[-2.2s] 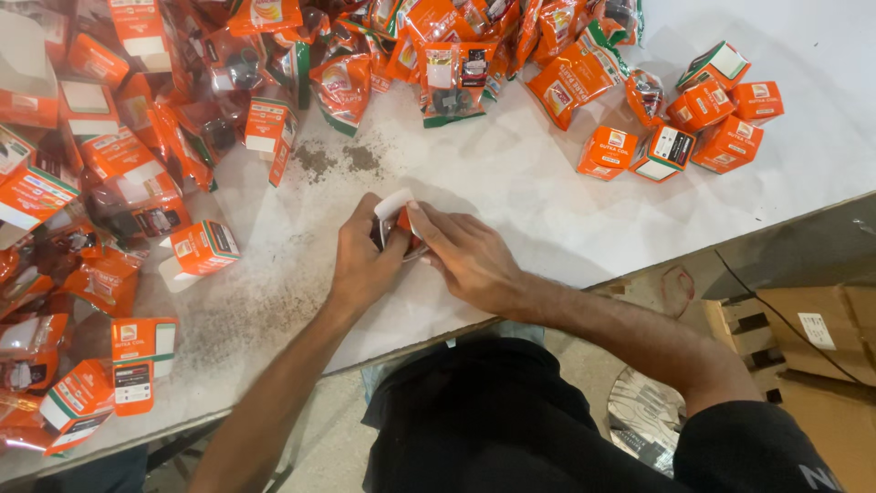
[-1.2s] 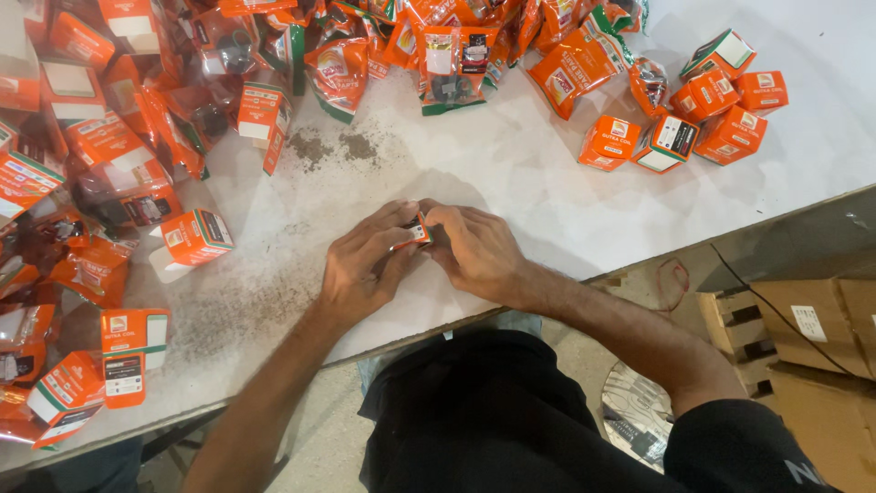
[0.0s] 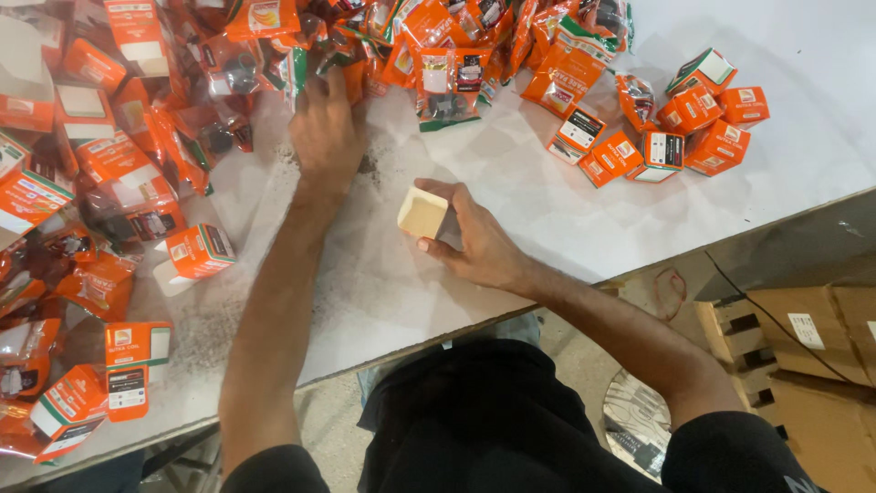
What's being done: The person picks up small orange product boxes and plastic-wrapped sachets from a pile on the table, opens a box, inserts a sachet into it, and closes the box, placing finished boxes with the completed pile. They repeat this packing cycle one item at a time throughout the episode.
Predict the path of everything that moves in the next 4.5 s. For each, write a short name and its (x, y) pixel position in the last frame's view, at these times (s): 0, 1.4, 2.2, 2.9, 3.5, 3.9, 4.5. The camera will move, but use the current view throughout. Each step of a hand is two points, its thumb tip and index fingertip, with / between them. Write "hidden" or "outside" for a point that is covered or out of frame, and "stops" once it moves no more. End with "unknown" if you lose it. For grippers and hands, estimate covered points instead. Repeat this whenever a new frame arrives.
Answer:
small orange box: (426, 215) (391, 223) (403, 233) (554, 145) stops
small orange box: hidden (142, 138) (142, 138) (247, 195) (400, 205) (410, 218) (395, 218)
orange plastic sachet: (219, 130) (219, 130) (219, 130) (219, 130) (241, 130) (385, 248) (409, 226)
left hand: (360, 102)/(334, 63) (396, 211)/(397, 207) (407, 248)/(399, 231) (257, 218)/(249, 188) (259, 161)/(245, 117) (384, 248)/(368, 238) (406, 219)/(402, 207)
right hand: (422, 244)/(431, 191) (419, 252)/(401, 211) (423, 251)/(426, 212) (456, 223)/(468, 177) (412, 232)/(409, 181) (422, 246)/(416, 199) (416, 251)/(409, 198)

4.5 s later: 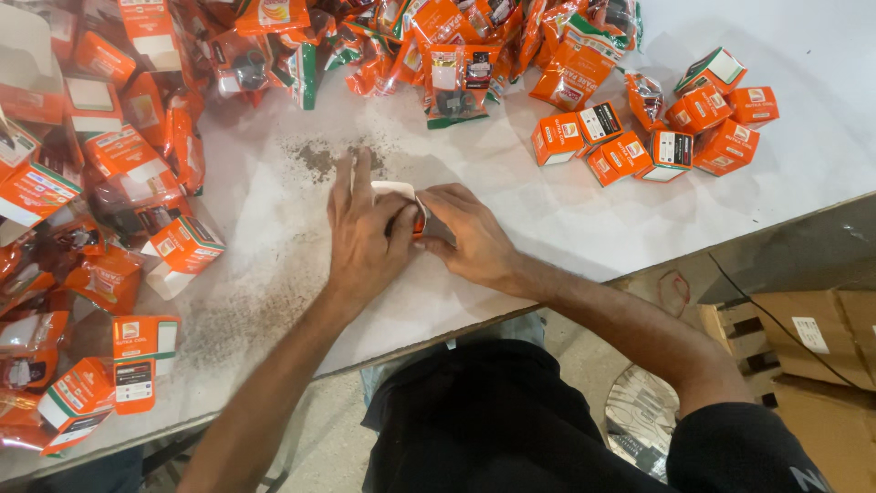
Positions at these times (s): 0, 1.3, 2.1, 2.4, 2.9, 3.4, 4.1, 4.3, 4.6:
small orange box: (400, 212) (407, 221) (524, 147) stops
small orange box: (186, 246) (186, 246) (265, 231) (413, 187) (397, 213) (399, 216) stops
orange plastic sachet: (298, 73) (298, 73) (298, 73) (298, 73) (318, 150) (402, 222) (391, 220) (389, 225) (394, 228)
orange plastic sachet: (242, 66) (242, 66) (242, 66) (242, 66) (267, 131) (274, 138) stops
left hand: (410, 215)/(406, 203) (413, 242)/(402, 222) (272, 243)/(262, 210) (319, 127)/(311, 75) (329, 185)/(334, 165) (411, 240)/(398, 212) (391, 211)/(389, 205) (368, 212)/(386, 206) (384, 211)/(389, 208)
right hand: (419, 247)/(413, 194) (430, 243)/(421, 206) (429, 252)/(438, 188) (408, 217)/(417, 162) (405, 243)/(409, 195) (418, 250)/(411, 206) (411, 245)/(398, 208) (416, 246)/(401, 209) (415, 246)/(404, 214)

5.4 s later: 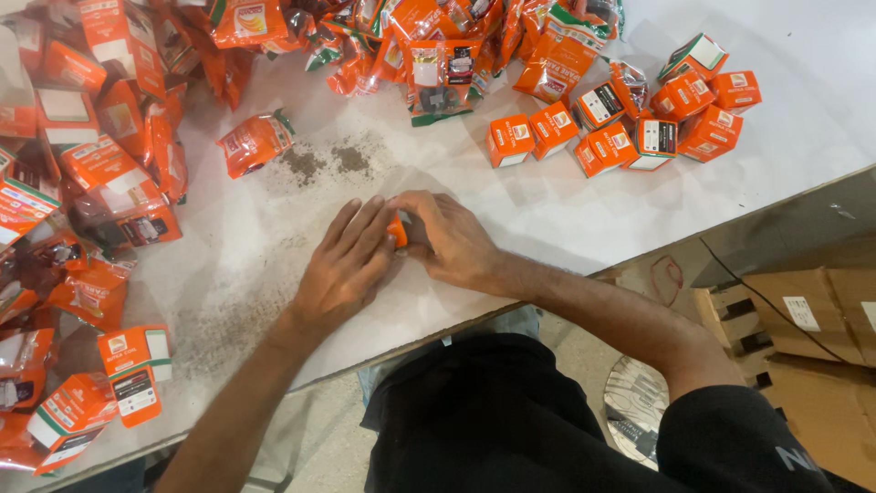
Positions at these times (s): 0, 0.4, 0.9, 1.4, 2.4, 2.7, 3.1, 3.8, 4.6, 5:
small orange box: (598, 105) (598, 105) (598, 105) (675, 55) (701, 13) stops
small orange box: (553, 130) (553, 130) (553, 130) (659, 77) (685, 47) stops
small orange box: (511, 141) (511, 141) (511, 141) (626, 94) (651, 70) stops
small orange box: (400, 229) (394, 231) (386, 226) (588, 126) (614, 101) stops
small orange box: hidden hidden (92, 132) (92, 132) (399, 199) (400, 204) (386, 201) (381, 199) (403, 206) (466, 126)
small orange box: (605, 149) (605, 149) (605, 149) (696, 131) stops
small orange box: (653, 142) (653, 142) (653, 142) (731, 127) (747, 123) stops
small orange box: (683, 96) (683, 96) (683, 96) (724, 82) stops
small orange box: (710, 134) (710, 134) (710, 134) (763, 138) (777, 137) stops
small orange box: (735, 90) (735, 90) (735, 90) (763, 93) (774, 89) stops
small orange box: (695, 58) (695, 58) (695, 58) (740, 35) (789, 18) stops
orange plastic sachet: (628, 88) (628, 88) (628, 88) (702, 27) (747, 13) stops
orange plastic sachet: (257, 142) (257, 142) (257, 142) (257, 142) (292, 176) (386, 203) (394, 205) (382, 207) hidden hidden
left hand: (394, 255)/(386, 239) (384, 246)/(383, 231) (388, 269)/(395, 235) (256, 217)/(191, 195) (290, 199)/(296, 159) (382, 229)/(380, 211) (394, 207)/(388, 193) (359, 196)/(378, 184) (400, 229)/(388, 219) (213, 189)/(208, 154)
right hand: (408, 249)/(399, 199) (395, 253)/(381, 188) (399, 249)/(376, 186) (571, 140)/(602, 92) (409, 233)/(406, 183) (403, 236)/(398, 190) (405, 234)/(394, 188) (407, 232)/(387, 188) (413, 228)/(409, 185) (451, 170)/(453, 130)

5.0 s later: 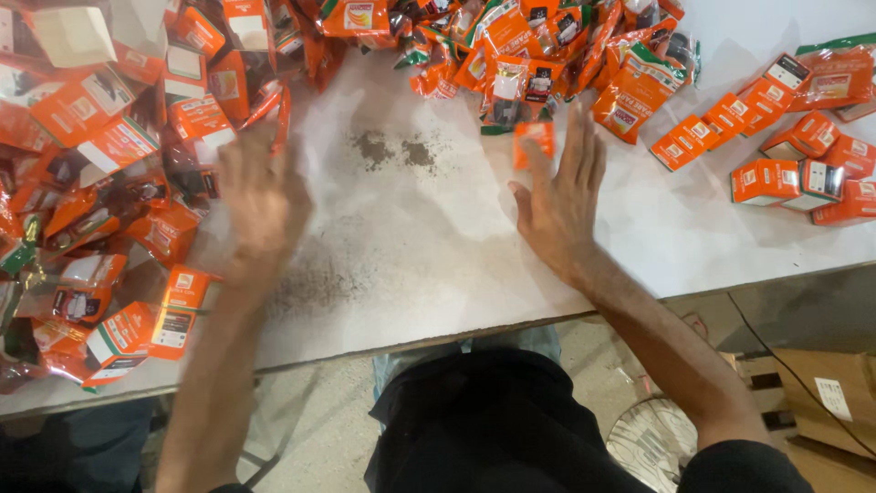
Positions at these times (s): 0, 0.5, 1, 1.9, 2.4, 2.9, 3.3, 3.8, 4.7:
small orange box: (534, 144) (599, 117) stops
small orange box: (203, 129) (405, 179) (322, 222) (442, 192) (440, 208) (439, 210) (447, 218) (447, 216) (659, 170)
small orange box: hidden hidden (434, 126) (434, 126) (434, 126) (434, 126) (434, 126) (434, 126) (442, 194)
orange plastic sachet: (205, 178) (205, 178) (271, 181) (454, 212) (451, 212) hidden hidden hidden hidden
orange plastic sachet: (270, 116) (270, 116) (270, 116) (270, 116) (270, 116) (270, 116) (270, 116) (270, 116) (352, 105)
left hand: (289, 163)/(293, 130) (386, 174)/(379, 174) (279, 183)/(233, 156) (442, 235)/(442, 201) (435, 204)/(415, 167) (425, 203)/(432, 200) (448, 256)/(444, 209) (444, 247)/(433, 233) (362, 128)/(348, 96)
right hand: (509, 184)/(520, 146) (420, 241)/(428, 175) (391, 284)/(404, 184) (450, 247)/(457, 196) (451, 244)/(460, 192) (455, 240)/(449, 206) (457, 241)/(466, 205) (457, 238)/(453, 193) (455, 231)/(455, 177)

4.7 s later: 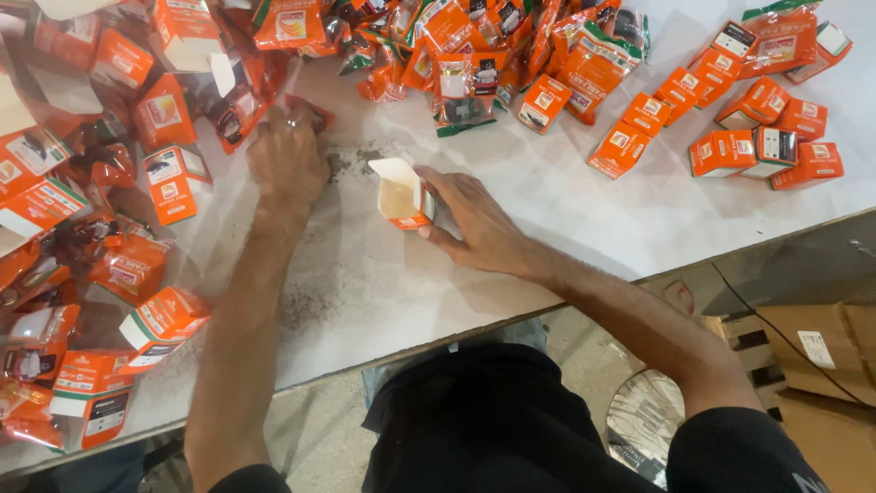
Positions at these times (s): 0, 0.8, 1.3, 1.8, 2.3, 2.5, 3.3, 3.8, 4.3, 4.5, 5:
small orange box: (405, 199) (418, 205) (408, 205) (406, 208) (420, 220) (418, 215) (538, 135) stops
small orange box: (177, 182) (177, 182) (177, 182) (177, 182) (177, 182) (177, 182) (179, 174) (399, 201) (403, 209) (404, 204) (396, 205)
orange plastic sachet: (301, 118) (425, 216) (417, 209) (407, 221) hidden hidden hidden hidden hidden hidden hidden
orange plastic sachet: (239, 112) (239, 112) (239, 112) (239, 112) (239, 112) (239, 112) (239, 112) (277, 130) (377, 222) (402, 215) (403, 210)
left hand: (320, 137)/(300, 106) (417, 225)/(411, 202) (412, 196)/(408, 186) (391, 198)/(406, 189) (417, 238)/(416, 205) (418, 230)/(415, 213) (216, 179)/(165, 144) (293, 132)/(230, 92) (372, 229)/(355, 214) (407, 229)/(392, 200) (388, 210)/(363, 179)
right hand: (425, 234)/(417, 179) (431, 242)/(424, 193) (430, 243)/(425, 179) (425, 241)/(408, 198) (425, 233)/(432, 193) (426, 236)/(427, 193) (456, 210)/(464, 154) (410, 230)/(411, 178) (411, 243)/(412, 192) stops

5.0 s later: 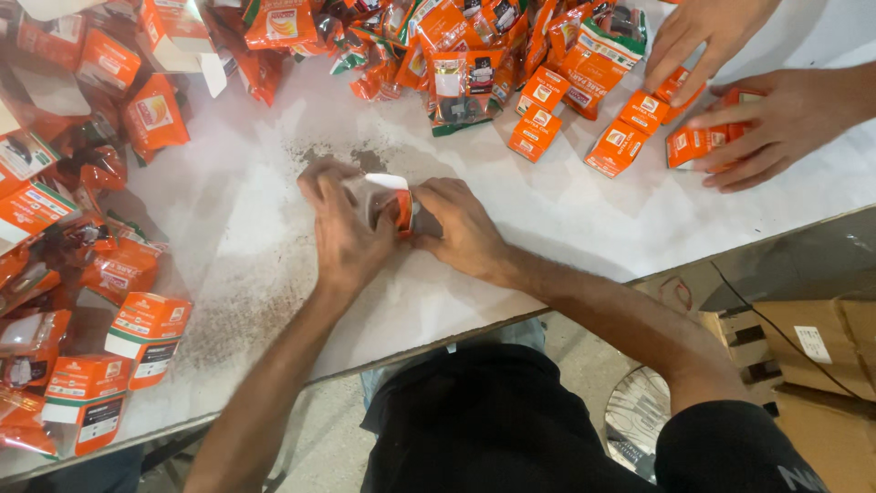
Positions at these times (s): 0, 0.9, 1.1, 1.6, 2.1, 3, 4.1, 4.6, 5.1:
small orange box: (391, 205) (396, 222) (395, 221) (406, 216) (503, 149) (503, 149) hidden hidden hidden
small orange box: (148, 336) (148, 336) (148, 336) (148, 336) (257, 282) (408, 223) (390, 219) (387, 221) (400, 231)
orange plastic sachet: hidden hidden hidden hidden hidden (378, 235) (390, 221) (388, 225) hidden
left hand: (384, 210)/(358, 179) (395, 231)/(390, 201) (399, 245)/(389, 214) (409, 251)/(397, 237) (252, 292)/(239, 264) (383, 248)/(377, 239) (395, 215)/(393, 204) (367, 229)/(395, 207) (395, 246)/(403, 210)
right hand: (411, 245)/(406, 194) (414, 245)/(409, 209) (417, 242)/(413, 198) (418, 238)/(403, 225) (407, 269)/(403, 209) (412, 254)/(414, 207) (409, 255)/(407, 196) (408, 261)/(397, 207) (414, 251)/(413, 212)

